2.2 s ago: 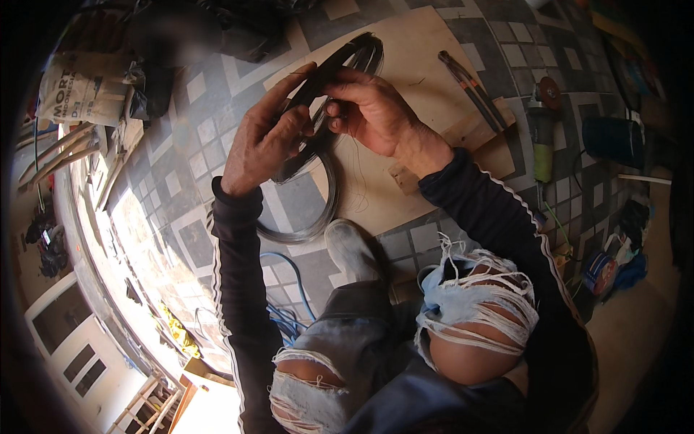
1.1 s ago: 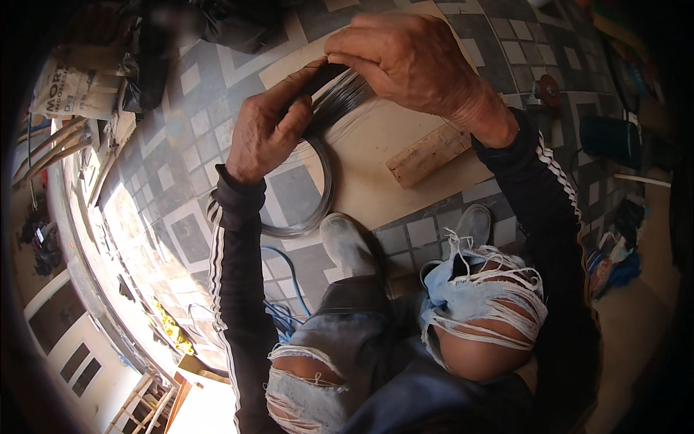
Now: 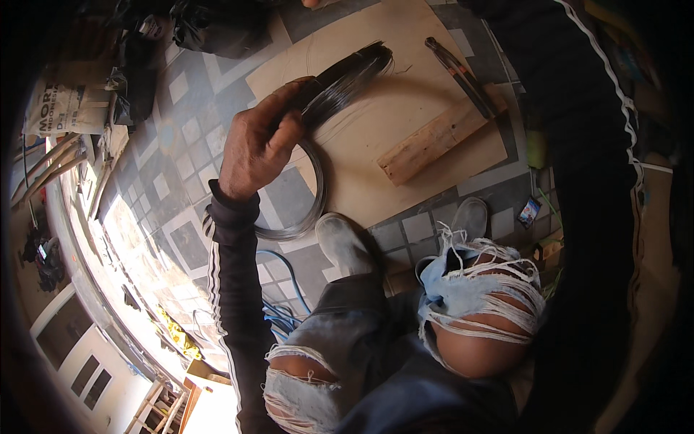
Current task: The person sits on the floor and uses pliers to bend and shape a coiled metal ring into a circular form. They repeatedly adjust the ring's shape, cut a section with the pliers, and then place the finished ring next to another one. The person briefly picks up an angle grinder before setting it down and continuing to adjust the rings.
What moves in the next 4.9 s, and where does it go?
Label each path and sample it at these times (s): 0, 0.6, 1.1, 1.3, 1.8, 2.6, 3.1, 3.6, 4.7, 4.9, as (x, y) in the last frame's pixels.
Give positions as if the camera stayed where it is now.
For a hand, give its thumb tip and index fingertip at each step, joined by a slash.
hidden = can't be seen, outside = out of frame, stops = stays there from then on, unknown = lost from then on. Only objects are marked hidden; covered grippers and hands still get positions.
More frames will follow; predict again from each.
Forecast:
thick black wire coil: (336, 87) (320, 88) (322, 85) (318, 87) (320, 101) (333, 95) (339, 87) (332, 93) (321, 91) (319, 94)
thin tie wire: (308, 49) (291, 69) (309, 90) (310, 94) (303, 72) (334, 63) (361, 101) (326, 80) (326, 71) (317, 71)
left hand: (292, 119)/(303, 87) (280, 113)/(287, 86) (277, 112)/(290, 75) (273, 109)/(289, 72) (285, 120)/(302, 85) (315, 115)/(328, 60) (312, 111)/(327, 54) (309, 109)/(322, 54) (296, 92)/(308, 69) (299, 89)/(309, 66)
right hand: outside (297, 95)/(281, 80) (314, 112)/(316, 108) (324, 106)/(326, 100) (308, 57)/(321, 56) (337, 60)/(349, 59) (364, 93)/(358, 110) (330, 78)/(332, 97) (336, 72)/(334, 80) (323, 73)/(319, 78)

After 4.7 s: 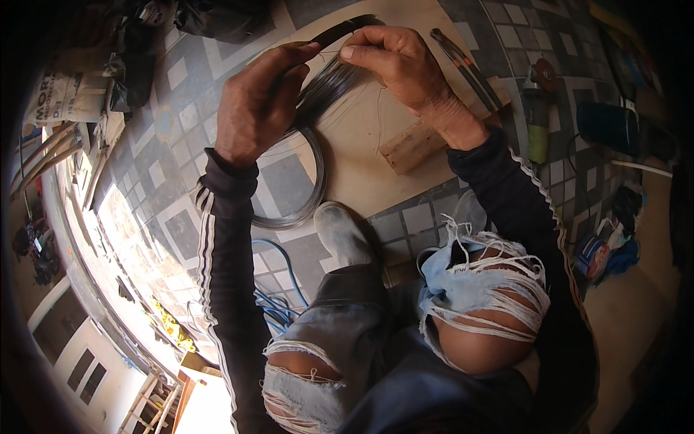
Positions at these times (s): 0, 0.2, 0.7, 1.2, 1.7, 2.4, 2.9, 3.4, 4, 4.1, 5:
thick black wire coil: (329, 72) (326, 74) (331, 66) (329, 69) (342, 64) (338, 59) (344, 59) (331, 61) (327, 65) stops
pliers with orange and black handles: (465, 68) (465, 68) (465, 68) (465, 68) (465, 68) (465, 68) (459, 61) (487, 70) (397, 102) (397, 99) (387, 92)
thin tie wire: (334, 52) (326, 50) (326, 52) (321, 51) (330, 68) (327, 59) hidden hidden hidden hidden hidden
left hand: (302, 72)/(317, 48) (305, 69)/(317, 47) (304, 70)/(314, 45) (301, 74)/(314, 49) (306, 71)/(321, 44) (309, 71)/(322, 46) (305, 73)/(318, 48) (306, 66)/(317, 43) (307, 68)/(318, 44) (310, 68)/(320, 43) (301, 64)/(304, 35)
right hand: (345, 54)/(341, 62) (332, 52)/(327, 59) (336, 46)/(318, 59) (325, 59)/(327, 67) (345, 92)/(356, 83) (337, 140)/(325, 115) (463, 74)/(469, 56) (479, 105)/(460, 67) (415, 152)/(392, 96) (414, 151)/(392, 95) (393, 120)/(397, 101)

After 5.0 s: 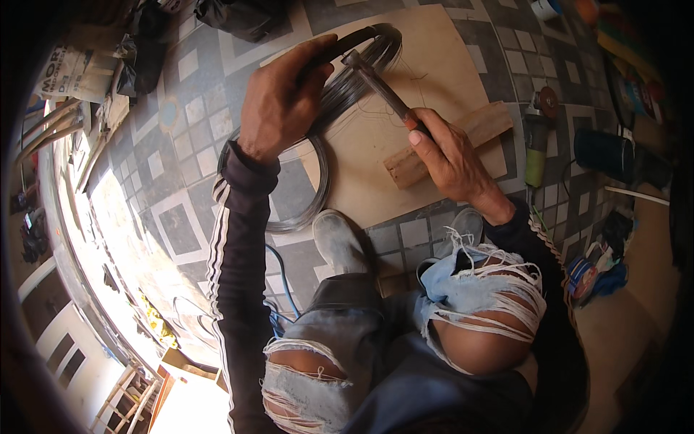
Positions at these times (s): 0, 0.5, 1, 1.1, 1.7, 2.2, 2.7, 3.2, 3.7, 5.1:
thick black wire coil: (347, 76) (347, 77) (345, 75) (345, 75) (336, 86) (335, 88) (336, 87) (340, 88) (338, 87) (329, 90)
pliers with orange and black handles: (401, 109) (409, 110) (389, 118) (387, 115) (380, 125) (397, 126) (396, 105) (402, 112) (407, 120) (382, 104)
right hand: (407, 136)/(411, 118) (420, 130)/(425, 119) (404, 150)/(407, 144) (398, 150)/(400, 143) (396, 158)/(384, 146) (401, 143)/(390, 136) (393, 127)/(404, 123) (394, 129)/(409, 109) (405, 152)/(410, 124) (377, 141)/(382, 123)

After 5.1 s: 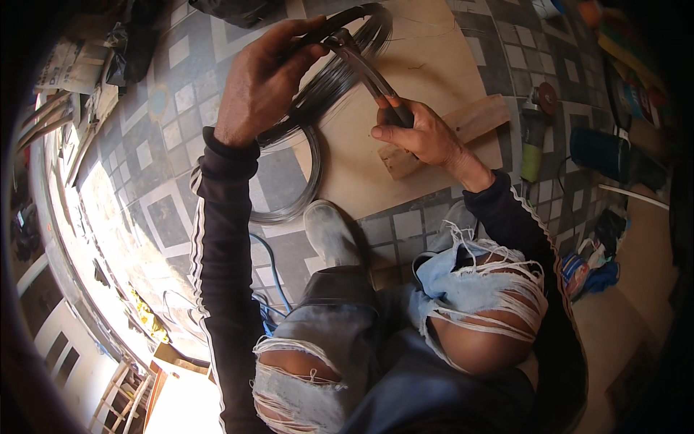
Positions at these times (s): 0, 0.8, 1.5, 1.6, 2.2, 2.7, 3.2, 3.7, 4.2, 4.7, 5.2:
thick black wire coil: (325, 74) (310, 73) (323, 70) (320, 91) (530, 153) (548, 129) (461, 116) (401, 129) (401, 128) (392, 136) (392, 134)
pliers with orange and black handles: (380, 91) (415, 100) (460, 38) stops
wooden block: (453, 130) (453, 130) (453, 130) (453, 130) (430, 142) (387, 93) (381, 79) stops
left hand: (318, 52)/(320, 26) (300, 46)/(297, 20) (258, 81)/(233, 3) (207, 133)/outside (416, 156)/(400, 111) (357, 125)/(356, 84) (361, 91)/(361, 79) (353, 128)/(348, 132) (346, 121)/(340, 121) (340, 115)/(331, 129) (346, 121)/(339, 121)
right hand: (373, 130)/(379, 111) (399, 111)/(401, 116) (390, 53)/(405, 4) (402, 55)/(399, 6) (602, 199)/(604, 188) (608, 188)/(602, 195) (539, 134)/(534, 158) (451, 119)/(455, 131) (439, 101)/(467, 79) (433, 99)/(439, 107) (431, 99)/(439, 103)

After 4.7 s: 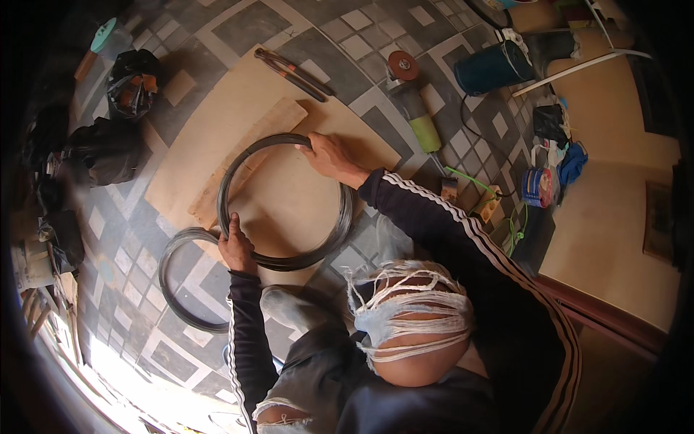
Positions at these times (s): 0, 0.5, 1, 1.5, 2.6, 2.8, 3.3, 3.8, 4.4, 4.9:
thick black wire coil: (286, 202) (289, 197) (309, 179) (314, 174) (318, 171) (318, 171) (305, 185) (290, 194) (285, 202) (281, 201)
thinner dark wire coil: (202, 280) (202, 280) (210, 280) (217, 272) (164, 318) (179, 311) (172, 316) stops
left hand: (236, 212)/(238, 227) (244, 214)/(241, 216) (185, 288)/(167, 293) (182, 303)/(180, 309) (168, 365)/(175, 364) (189, 357)/(195, 354) (192, 297)/(182, 295) (239, 226)/(244, 233) (246, 241)/(243, 237) (222, 271)/(203, 267)
right hand: (300, 146)/(312, 147) (302, 144)/(312, 141) (311, 136)/(319, 129) (316, 133)/(326, 123) (321, 130)/(334, 117) (321, 128)/(332, 120) (311, 140)/(320, 131) (306, 144)/(317, 143) (338, 138)/(348, 115) (410, 105)/(425, 88)

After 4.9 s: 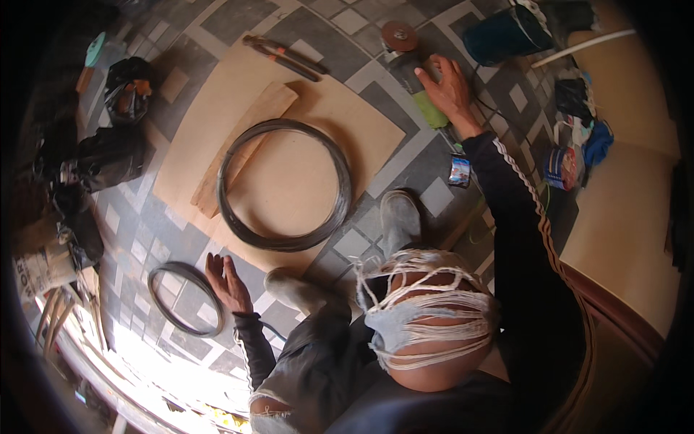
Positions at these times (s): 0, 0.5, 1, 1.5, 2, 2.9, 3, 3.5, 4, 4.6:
thick black wire coil: (284, 184) (288, 184) (280, 184) (280, 184) (251, 163) (260, 157) (261, 157) (257, 159) (249, 161) (249, 161)
wooden block: (245, 150) (243, 150) (210, 135) stops
green angle grinder: (416, 76) (409, 74) (409, 74) (409, 74) (409, 74) (409, 74) (409, 74) (415, 72) (412, 70) (352, 85)
left hand: (227, 256)/(211, 253) (216, 207)/(218, 205) (194, 189)/(188, 192) (234, 206)/(220, 203) (207, 187)/(184, 178) (215, 187)/(219, 195) (211, 185)/(217, 193) (217, 194)/(202, 198) (213, 201)/(191, 175) (383, 84)/(353, 89)
right hand: (412, 77)/(429, 59) (292, 94)/(306, 79) (245, 95)/(263, 72) (287, 128)/(285, 116) (270, 109)/(273, 97) (273, 104)/(279, 95) (272, 106)/(278, 94) (410, 95)/(436, 75) (405, 95)/(414, 85) (362, 134)/(375, 102)

